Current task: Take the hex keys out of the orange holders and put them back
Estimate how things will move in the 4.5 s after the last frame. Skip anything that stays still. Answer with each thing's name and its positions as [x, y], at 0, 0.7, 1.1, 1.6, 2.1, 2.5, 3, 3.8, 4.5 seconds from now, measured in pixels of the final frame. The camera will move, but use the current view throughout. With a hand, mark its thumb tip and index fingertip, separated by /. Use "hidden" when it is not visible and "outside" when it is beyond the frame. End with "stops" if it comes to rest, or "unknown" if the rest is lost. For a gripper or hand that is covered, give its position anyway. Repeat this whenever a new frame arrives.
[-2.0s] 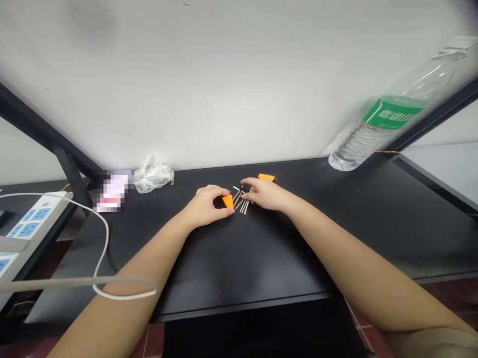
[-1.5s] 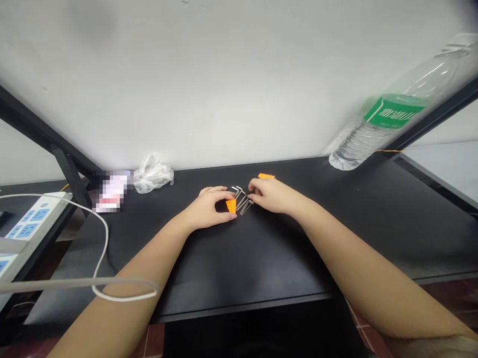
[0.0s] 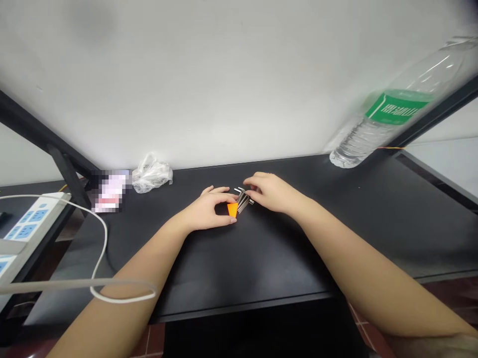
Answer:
orange hex key holder: [233, 210] [233, 210] [232, 207] [229, 201] [232, 210] [233, 210] [234, 210] [234, 210] [231, 208]
left hand: [236, 222]/[242, 207] [237, 223]/[242, 209] [236, 220]/[239, 205] [234, 214]/[236, 197] [235, 223]/[240, 205] [237, 224]/[243, 206] [238, 224]/[244, 206] [238, 224]/[244, 204] [232, 220]/[239, 205]
right hand: [249, 193]/[244, 189] [241, 193]/[241, 192] [241, 192]/[240, 192] [252, 193]/[249, 192] [256, 194]/[255, 197] [257, 195]/[256, 196] [250, 202]/[253, 202] [255, 198]/[255, 197] [251, 201]/[240, 196]

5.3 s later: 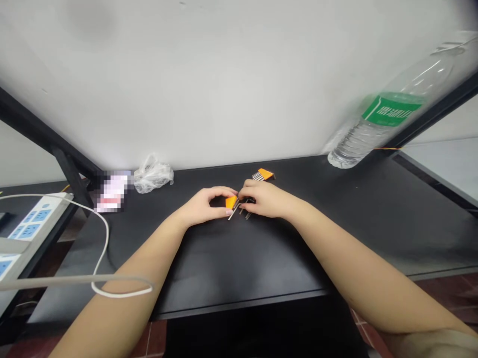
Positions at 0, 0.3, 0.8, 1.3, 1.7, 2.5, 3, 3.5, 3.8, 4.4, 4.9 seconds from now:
orange hex key holder: [231, 202] [228, 196] [230, 201] [231, 204] [229, 201] [230, 200] [227, 197] [225, 193] [225, 193] [224, 193] [226, 198]
large silver hex key: hidden hidden hidden hidden hidden hidden [248, 201] [239, 184] stops
left hand: [232, 214]/[238, 199] [231, 206]/[234, 192] [233, 212]/[237, 197] [234, 216]/[237, 201] [234, 212]/[236, 197] [233, 211]/[235, 198] [231, 209]/[232, 193] [231, 204]/[230, 189] [231, 203]/[229, 188] [230, 202]/[229, 189] [232, 209]/[233, 193]
right hand: [246, 206]/[242, 204] [249, 198]/[250, 200] [253, 193]/[246, 191] [264, 209]/[246, 200] [258, 212]/[250, 207] [252, 206]/[249, 205] [261, 202]/[260, 200] [255, 187]/[249, 187] [255, 187]/[248, 187] stops

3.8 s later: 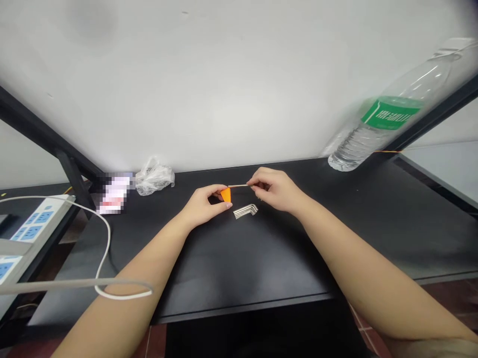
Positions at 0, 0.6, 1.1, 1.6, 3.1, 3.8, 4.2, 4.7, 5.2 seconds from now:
large silver hex key: [240, 186] [239, 188] [240, 189] [229, 195] hidden hidden hidden hidden hidden
silver hex key: hidden hidden hidden hidden [241, 190] [228, 196] [228, 196] hidden hidden
silver hex key: hidden hidden hidden hidden hidden [245, 209] [252, 200] [241, 193] [239, 193]
right hand: [256, 190]/[249, 190] [256, 189]/[248, 191] [253, 188]/[246, 188] [253, 196]/[247, 196] [254, 190]/[246, 191] [255, 202]/[254, 203] [264, 204]/[262, 203] [251, 193]/[251, 196] [249, 193]/[246, 198]

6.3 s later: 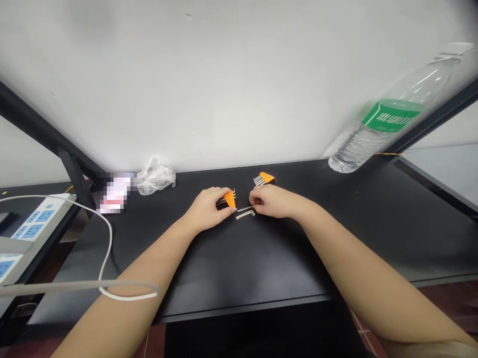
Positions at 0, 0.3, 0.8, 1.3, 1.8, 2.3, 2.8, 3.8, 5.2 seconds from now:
silver hex key: [246, 208] [250, 197] [243, 198] [237, 198] hidden hidden hidden hidden hidden
small silver hex key: hidden hidden hidden hidden hidden hidden [244, 212] [241, 200] hidden
right hand: [260, 208]/[259, 209] [263, 202]/[263, 201] [253, 200]/[253, 203] [244, 198]/[238, 199] [245, 201]/[248, 204] [242, 199]/[243, 203] [257, 209]/[254, 211] [254, 202]/[253, 204] [258, 208]/[255, 211]

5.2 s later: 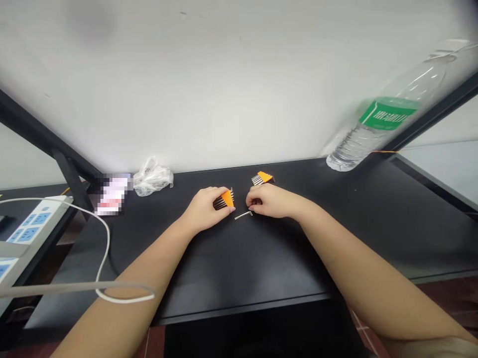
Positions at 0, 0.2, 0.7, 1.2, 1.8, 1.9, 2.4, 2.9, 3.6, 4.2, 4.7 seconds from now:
small silver hex key: [243, 214] [243, 213] [241, 201] [238, 203] [236, 199] [235, 197] [234, 200] hidden hidden hidden hidden
thin silver hex key: [243, 216] [243, 216] [243, 216] [243, 216] [243, 216] [243, 216] [243, 216] [243, 211] [238, 201] stops
right hand: [256, 208]/[253, 211] [255, 210]/[253, 213] [255, 206]/[254, 207] [250, 203]/[250, 208] [242, 200]/[238, 203] [242, 199]/[240, 201] [241, 200]/[239, 204] [256, 212]/[255, 215] [252, 205]/[250, 209] [249, 196]/[244, 200] [241, 201]/[238, 204]

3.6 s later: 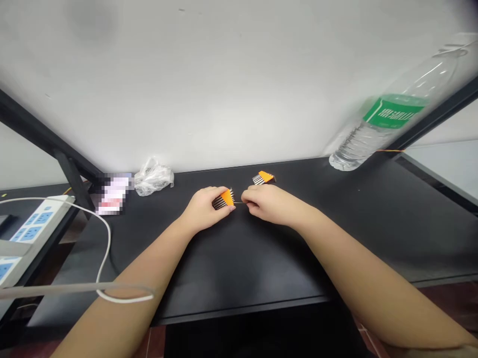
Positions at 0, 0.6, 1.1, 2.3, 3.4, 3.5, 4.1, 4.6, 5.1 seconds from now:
orange hex key holder: [228, 198] [229, 199] [228, 196] [216, 192] [215, 187] stops
orange hex key holder: [266, 176] [266, 176] [266, 176] [256, 185] [232, 199] [233, 199] [235, 199] [232, 201] [229, 206]
bunch of silver hex keys: [258, 180] [258, 180] [258, 180] [251, 191] [227, 201] [226, 200] [239, 195] [239, 192] [249, 191]
left hand: [233, 208]/[233, 195] [234, 209]/[233, 195] [234, 206]/[233, 192] [220, 198]/[218, 179] [234, 210]/[235, 196] [235, 209]/[236, 194] [241, 208]/[237, 203] [240, 209]/[231, 210] [237, 213]/[225, 214]
right hand: [253, 206]/[251, 210] [250, 197]/[245, 200] [241, 201]/[238, 204] [261, 193]/[249, 177] [237, 207]/[227, 190] [235, 201]/[228, 189] [237, 183]/[237, 184] [240, 179]/[241, 182] [248, 177]/[249, 180]

